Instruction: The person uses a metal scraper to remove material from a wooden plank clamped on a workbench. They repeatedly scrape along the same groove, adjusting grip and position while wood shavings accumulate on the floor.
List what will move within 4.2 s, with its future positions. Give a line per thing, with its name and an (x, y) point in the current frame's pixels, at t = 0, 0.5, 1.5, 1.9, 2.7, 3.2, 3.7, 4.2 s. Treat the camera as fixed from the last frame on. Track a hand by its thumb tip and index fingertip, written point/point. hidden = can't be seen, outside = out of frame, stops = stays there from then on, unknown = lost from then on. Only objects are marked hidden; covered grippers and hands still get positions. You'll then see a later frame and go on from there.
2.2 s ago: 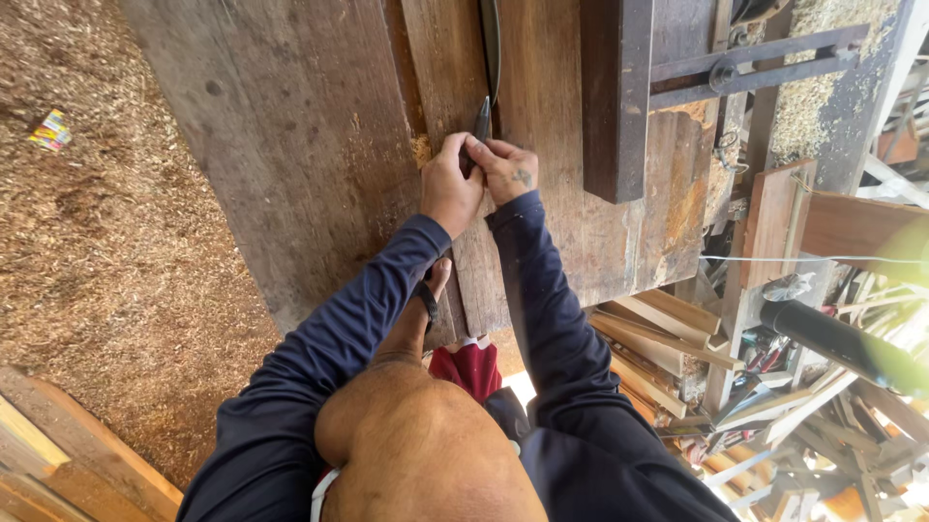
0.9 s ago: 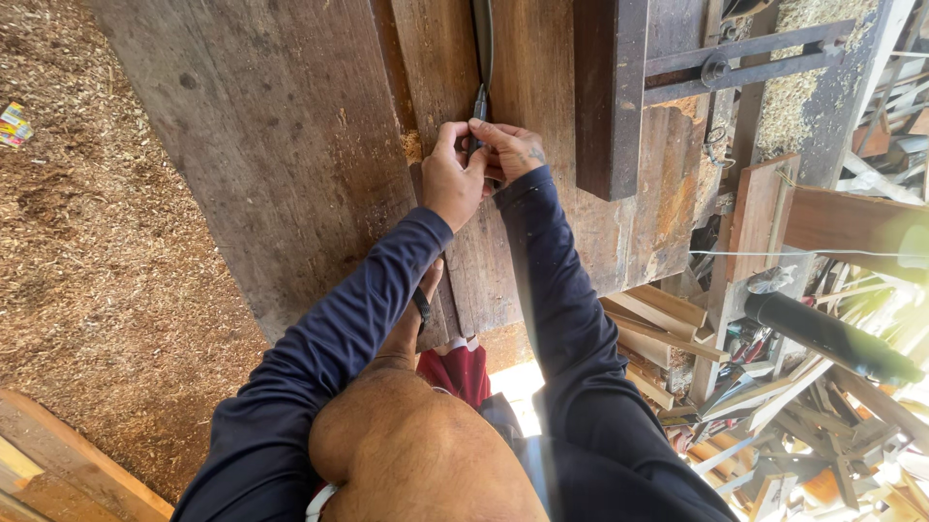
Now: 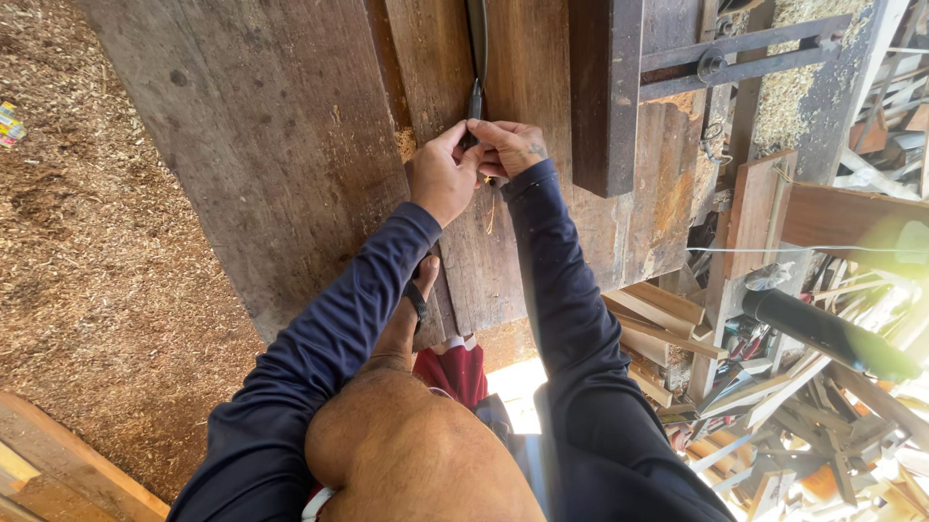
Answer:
left hand: (481, 148)/(471, 120) (487, 156)/(471, 125) (482, 150)/(465, 127) (473, 142)/(460, 129) (472, 145)/(464, 134) (478, 145)/(469, 136) (476, 145)/(461, 142) (476, 145)/(468, 145)

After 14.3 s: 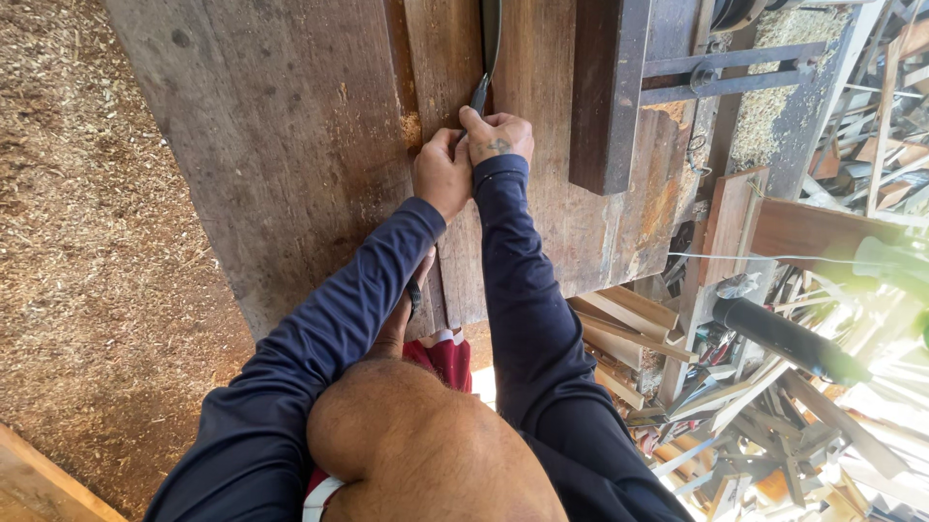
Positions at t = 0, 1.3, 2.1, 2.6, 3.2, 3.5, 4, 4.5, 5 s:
left hand: (467, 133)/(465, 135) (478, 168)/(476, 151) (479, 146)/(474, 131) (478, 142)/(475, 135) (482, 145)/(469, 139) (480, 143)/(470, 135) (482, 142)/(469, 134) (484, 139)/(477, 134) (482, 142)/(478, 135)
right hand: (467, 110)/(478, 130) (475, 134)/(485, 134) (474, 113)/(483, 122) stops

